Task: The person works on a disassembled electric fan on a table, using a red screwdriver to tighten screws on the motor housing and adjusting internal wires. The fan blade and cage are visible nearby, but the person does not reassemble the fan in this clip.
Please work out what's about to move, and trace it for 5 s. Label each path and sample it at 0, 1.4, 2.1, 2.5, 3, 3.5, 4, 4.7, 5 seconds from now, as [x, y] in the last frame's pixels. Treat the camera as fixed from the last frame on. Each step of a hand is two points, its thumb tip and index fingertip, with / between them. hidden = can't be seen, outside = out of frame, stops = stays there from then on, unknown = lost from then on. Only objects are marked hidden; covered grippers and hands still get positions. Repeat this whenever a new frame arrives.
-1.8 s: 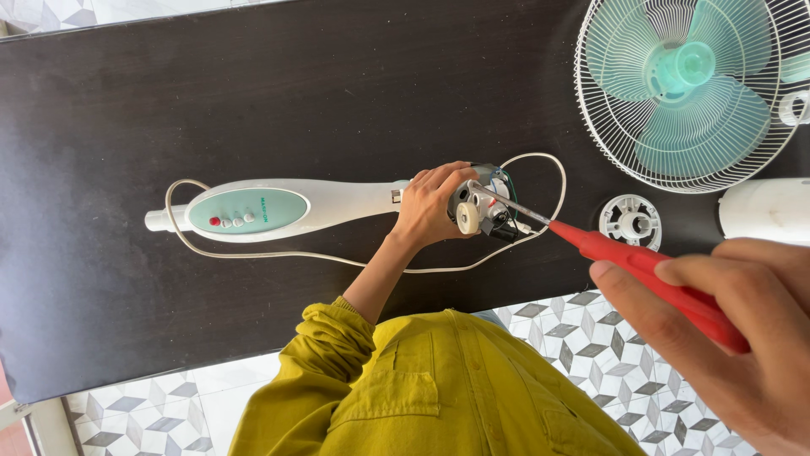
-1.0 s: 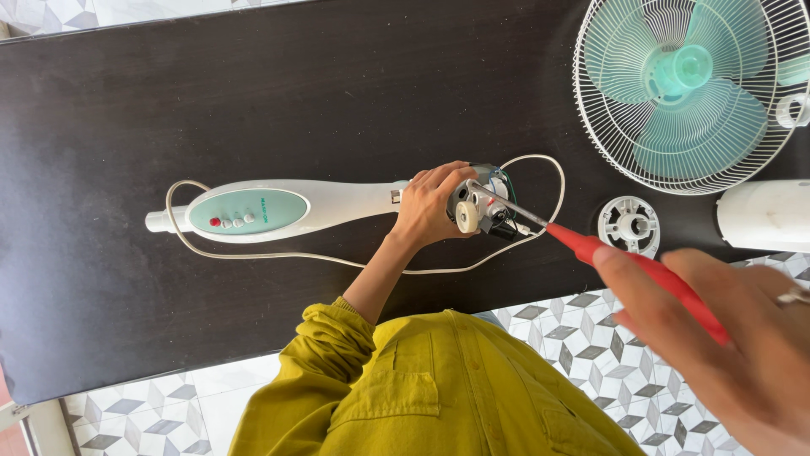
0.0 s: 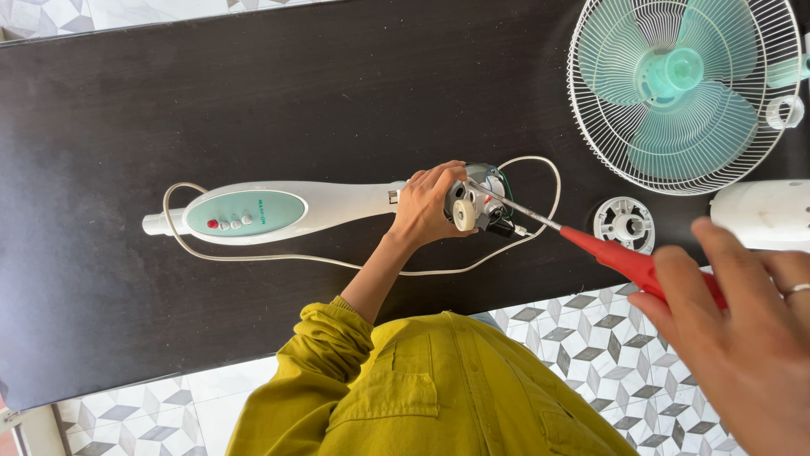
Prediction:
red screwdriver: [600, 250] [594, 242] [596, 239] [604, 237] [609, 236] [600, 234] [587, 238] [598, 231] [596, 228]
right hand: [644, 299]/[674, 260] [674, 294]/[648, 247] [661, 290]/[672, 242] [670, 288]/[663, 242] [688, 291]/[671, 246] [680, 279]/[661, 241] [652, 280]/[656, 234] [663, 282]/[657, 239] [671, 279]/[650, 229]

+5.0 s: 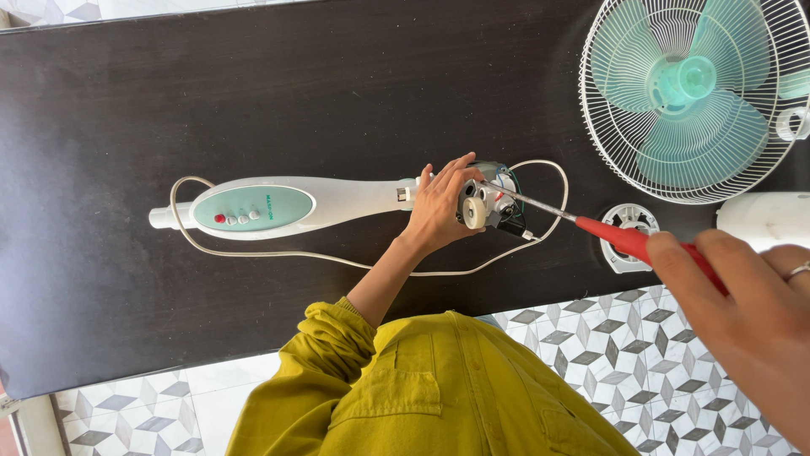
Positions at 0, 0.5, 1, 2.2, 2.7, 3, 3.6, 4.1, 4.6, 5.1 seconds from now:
red screwdriver: [613, 236] [611, 232] [632, 226] [560, 225] [557, 230] [579, 241] [600, 308] [616, 337] [640, 325] [627, 311]
white fan column with motor and cord: [330, 200] [329, 201] [331, 200] [338, 203] [345, 212] [352, 213] [397, 204] [437, 206] [466, 199] [487, 197]
left hand: [480, 232]/[479, 177] [479, 231]/[478, 176] [480, 230]/[481, 170] [482, 233]/[480, 150] [485, 237]/[468, 149] [485, 235]/[462, 145] [497, 218]/[477, 123] [515, 212]/[504, 119] [528, 212]/[522, 118] [532, 210]/[529, 114]
right hand: [689, 288]/[669, 238] [691, 272]/[684, 226] [737, 287]/[712, 229] [575, 261]/[586, 239] [565, 267]/[573, 246] [573, 282]/[584, 260] [586, 347]/[600, 331] [599, 373]/[613, 361] [628, 364]/[641, 354] [635, 359]/[642, 350]

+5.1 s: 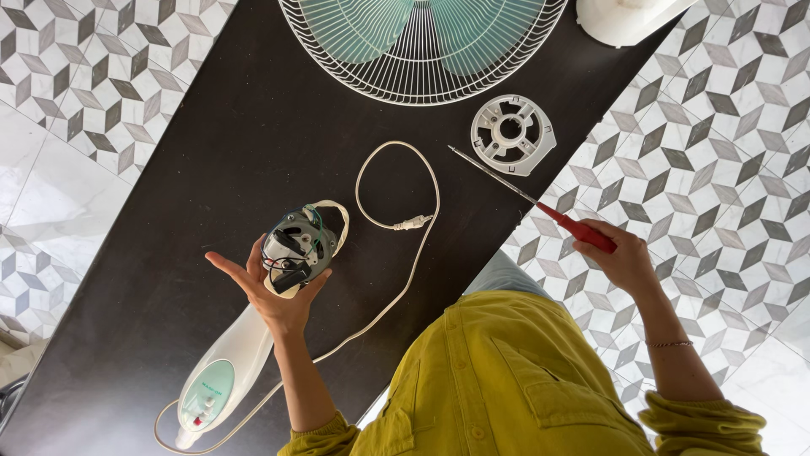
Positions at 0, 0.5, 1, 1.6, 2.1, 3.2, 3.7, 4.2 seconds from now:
red screwdriver: [538, 204] [540, 207] [546, 206] [546, 204] [542, 219] [540, 223] [540, 217] [544, 209]
white fan column with motor and cord: [246, 345] [248, 337] [248, 334] [245, 334] [246, 331] [247, 327] [244, 329] [243, 333]
left hand: [326, 269]/[207, 258] [331, 269]/[215, 254] [332, 268]/[219, 250] stops
right hand: [576, 246]/[583, 225] [581, 248]/[588, 227] [587, 247]/[595, 226] [589, 243]/[601, 222] [591, 251]/[590, 266] [599, 252]/[585, 275] [578, 258]/[594, 245] [581, 251]/[594, 238]

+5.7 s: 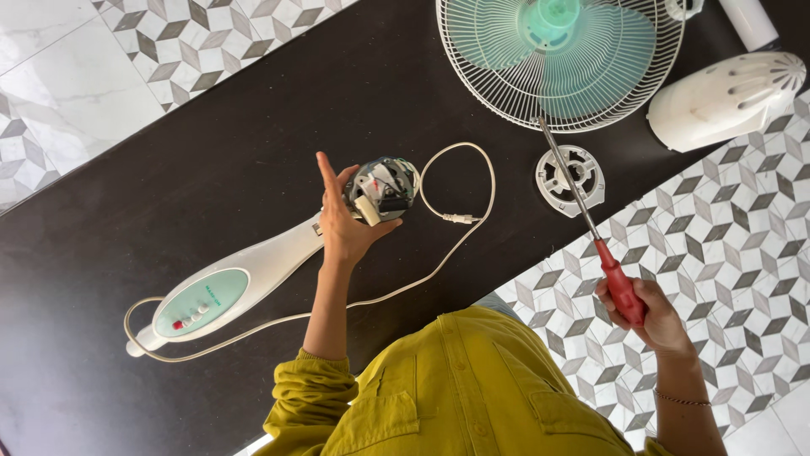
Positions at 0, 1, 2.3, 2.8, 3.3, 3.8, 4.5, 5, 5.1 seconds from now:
red screwdriver: [597, 241] [563, 267] [567, 274] [569, 292] [572, 296] [569, 302] [616, 352] [636, 364] [635, 365]
small metal screw: hidden [492, 181] [497, 180] [500, 195] [497, 197] [478, 203] [499, 362] [518, 381] [518, 384]
left hand: [396, 222]/[314, 156] [404, 228]/[342, 157] [401, 234]/[404, 215] [403, 238]/[414, 225] [401, 238]/[416, 224] [377, 256]/[368, 224] [489, 368]/[504, 345] [509, 388]/[517, 373] [507, 392]/[517, 376]
right hand: [639, 279]/[600, 294] [599, 281]/[561, 301] [607, 293]/[567, 308] [606, 314]/[566, 325] [613, 317]/[569, 328] [619, 325]/[572, 336] [675, 379]/[624, 385] [695, 395]/[641, 396] [695, 396]/[642, 398]

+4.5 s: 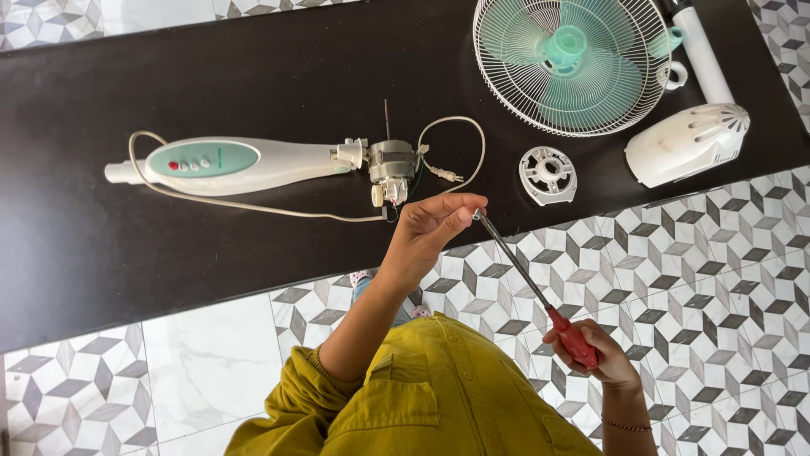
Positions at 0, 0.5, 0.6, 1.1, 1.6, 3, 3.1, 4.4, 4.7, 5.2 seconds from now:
red screwdriver: [548, 308] [561, 323] [560, 325] [567, 325] [608, 320] [526, 313] [523, 313] [477, 284] [460, 288] [459, 295]
small metal screw: [477, 215] [486, 236] [486, 237] [476, 234] [473, 238] [445, 225] [445, 223] [452, 179] [440, 182] [432, 188]
left hand: [469, 215]/[483, 205] [479, 237]/[486, 233] [478, 237]/[486, 235] [469, 239]/[475, 232] [466, 241]/[469, 235] [440, 231]/[439, 207] [433, 229]/[432, 203] [387, 177]/[398, 133] [392, 173]/[403, 136] [381, 165]/[390, 132]
right hand: [589, 329]/[548, 340] [601, 347]/[559, 355] [601, 348]/[559, 357] [607, 352]/[564, 353] [645, 367]/[657, 345] [563, 346]/[545, 329] [559, 343]/[541, 327] [494, 320]/[482, 307] [476, 330]/[465, 316] [477, 340]/[466, 325]

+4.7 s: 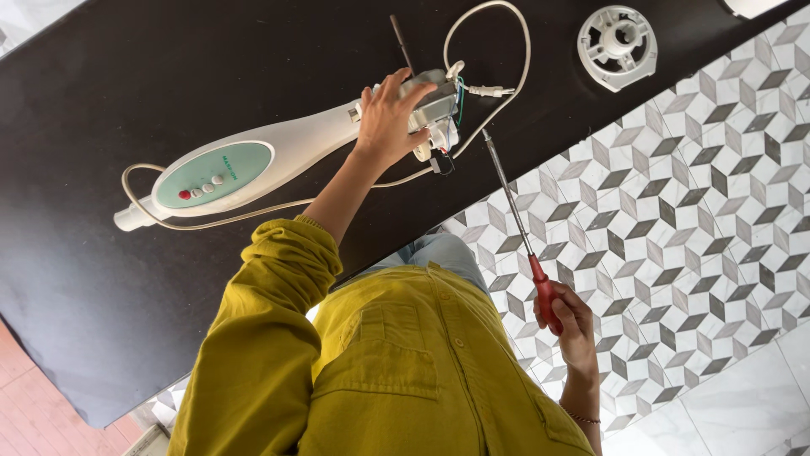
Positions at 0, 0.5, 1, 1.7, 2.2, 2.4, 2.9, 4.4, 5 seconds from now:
red screwdriver: [530, 253] [530, 262] [511, 241] [475, 143] [439, 129] [441, 124] [454, 115] [451, 111] [450, 106]
white fan column with motor and cord: [299, 143] [284, 139] [277, 152] [273, 147] [276, 145] [278, 145] [279, 152] [280, 182] [269, 181]
small metal screw: [485, 132] [477, 142] [454, 122] [461, 1] outside outside outside hidden hidden
left hand: [425, 134]/[431, 85] [408, 124]/[412, 80] [408, 117]/[407, 75] [406, 122]/[405, 76] [407, 124]/[407, 78] [411, 124]/[410, 75] [321, 174]/[306, 97] [317, 187]/[320, 151] [359, 152]/[374, 97]
right hand: [557, 299]/[540, 283] [559, 309]/[543, 292] [541, 292]/[524, 278] [488, 206]/[475, 190] [452, 187]/[439, 169] [454, 184]/[441, 167] [463, 179]/[448, 165] stops

